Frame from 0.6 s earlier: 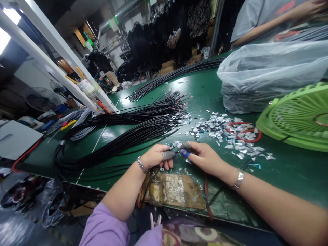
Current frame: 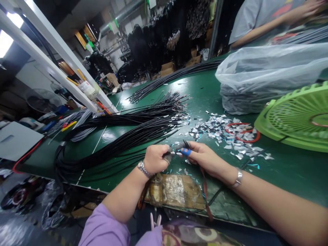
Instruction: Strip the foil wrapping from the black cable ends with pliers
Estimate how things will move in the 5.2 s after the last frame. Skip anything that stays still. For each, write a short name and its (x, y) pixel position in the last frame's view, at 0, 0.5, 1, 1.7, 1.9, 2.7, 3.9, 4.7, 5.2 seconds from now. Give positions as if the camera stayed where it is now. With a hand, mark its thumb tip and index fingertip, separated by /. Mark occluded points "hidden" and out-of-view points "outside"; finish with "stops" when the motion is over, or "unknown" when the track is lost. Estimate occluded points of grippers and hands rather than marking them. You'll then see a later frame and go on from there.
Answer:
small cutting pliers: (187, 147) (190, 146) (190, 146) (188, 147) (188, 146) (184, 146) (180, 150) stops
small bunch of black cables: (169, 153) (171, 154) (170, 152) (168, 151) (169, 152) (162, 144) (166, 146) stops
left hand: (170, 155)/(167, 159) (168, 157)/(173, 156) (170, 154)/(172, 154) (174, 154)/(173, 155) (170, 153)/(172, 152) (174, 144)/(167, 148) (179, 146)/(171, 152) (177, 150)/(175, 153) (180, 150)/(176, 153)

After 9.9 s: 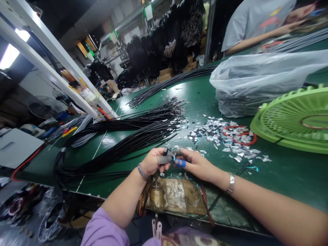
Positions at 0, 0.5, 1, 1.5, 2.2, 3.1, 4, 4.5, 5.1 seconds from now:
right hand: (173, 161)/(172, 162) (173, 159)/(178, 163) (171, 164)/(171, 161) (177, 153)/(178, 163) (174, 154)/(174, 161) (173, 159)/(173, 159) (172, 160)/(172, 161) (176, 157)/(179, 157) (187, 162)/(182, 162)

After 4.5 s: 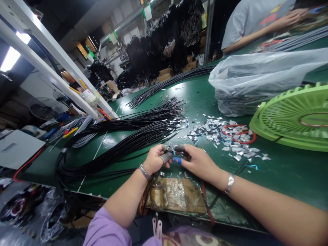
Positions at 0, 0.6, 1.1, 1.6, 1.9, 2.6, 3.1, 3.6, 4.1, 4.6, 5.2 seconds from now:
small cutting pliers: (183, 156) (182, 158) (186, 157) (189, 147) (185, 153) (188, 153) (187, 155) (186, 161) (202, 146) (188, 154) (187, 156)
small bunch of black cables: (167, 150) (168, 155) (167, 154) (164, 150) (166, 151) (167, 153) (166, 152) (169, 157) (163, 154) (166, 154) (167, 154)
left hand: (176, 154)/(169, 154) (170, 161)/(169, 162) (179, 161)/(171, 163) (173, 153)/(169, 157) (176, 154)/(170, 157) (177, 157)/(169, 161) (175, 156)/(169, 159) (178, 163)/(171, 165) (170, 160)/(169, 163) (174, 159)/(168, 162) (174, 158)/(169, 161)
right hand: (176, 157)/(178, 156) (187, 161)/(182, 162) (179, 163)/(187, 166) (177, 147)/(183, 153) (175, 155)/(184, 159) (175, 158)/(180, 160) (177, 156)/(181, 158) (186, 164)/(188, 167) (191, 155)/(197, 158) (175, 158)/(180, 161) (174, 160)/(178, 163)

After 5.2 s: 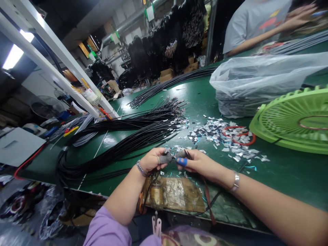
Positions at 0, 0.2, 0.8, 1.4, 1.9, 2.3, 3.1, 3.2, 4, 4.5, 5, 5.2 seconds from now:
small cutting pliers: (188, 156) (188, 154) (185, 159) (187, 160) (183, 162) (188, 165) (188, 152) (187, 152) (202, 138) (190, 150) (184, 153) (183, 157)
small bunch of black cables: (167, 154) (167, 154) (167, 152) (168, 155) (168, 157) (171, 163) (168, 154) (167, 154) (162, 151) (169, 153) stops
left hand: (174, 157)/(169, 160) (175, 159)/(170, 161) (175, 157)/(170, 160) (175, 160)/(171, 163) (178, 161)/(171, 163) (178, 170)/(172, 171) (177, 158)/(169, 161) (176, 158)/(169, 161) (172, 155)/(169, 158) (178, 157)/(173, 157) (175, 152)/(169, 153) (178, 154)/(171, 154)
right hand: (174, 160)/(178, 163) (175, 160)/(181, 163) (177, 160)/(178, 161) (184, 161)/(180, 165) (189, 164)/(186, 167) (180, 174)/(185, 175) (175, 157)/(180, 159) (175, 155)/(179, 158) (185, 141)/(193, 146) (175, 152)/(181, 156) (175, 151)/(180, 157) (177, 159)/(178, 163)

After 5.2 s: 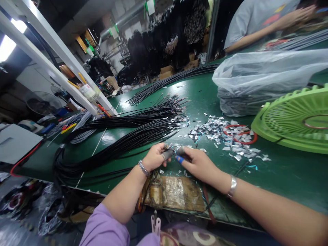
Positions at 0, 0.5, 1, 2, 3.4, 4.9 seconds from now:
small cutting pliers: (183, 156) (181, 154) (180, 155) (182, 155) (186, 149) (186, 162)
left hand: (178, 153)/(171, 152) (171, 150)/(167, 151) (173, 153)/(169, 154) (171, 152)/(168, 153) (175, 153)/(170, 156) (164, 154)/(170, 151)
right hand: (177, 158)/(178, 162) (181, 156)/(174, 150) (184, 156)/(175, 154) (179, 156)/(174, 153) (177, 149)/(179, 155) (177, 157)/(180, 165)

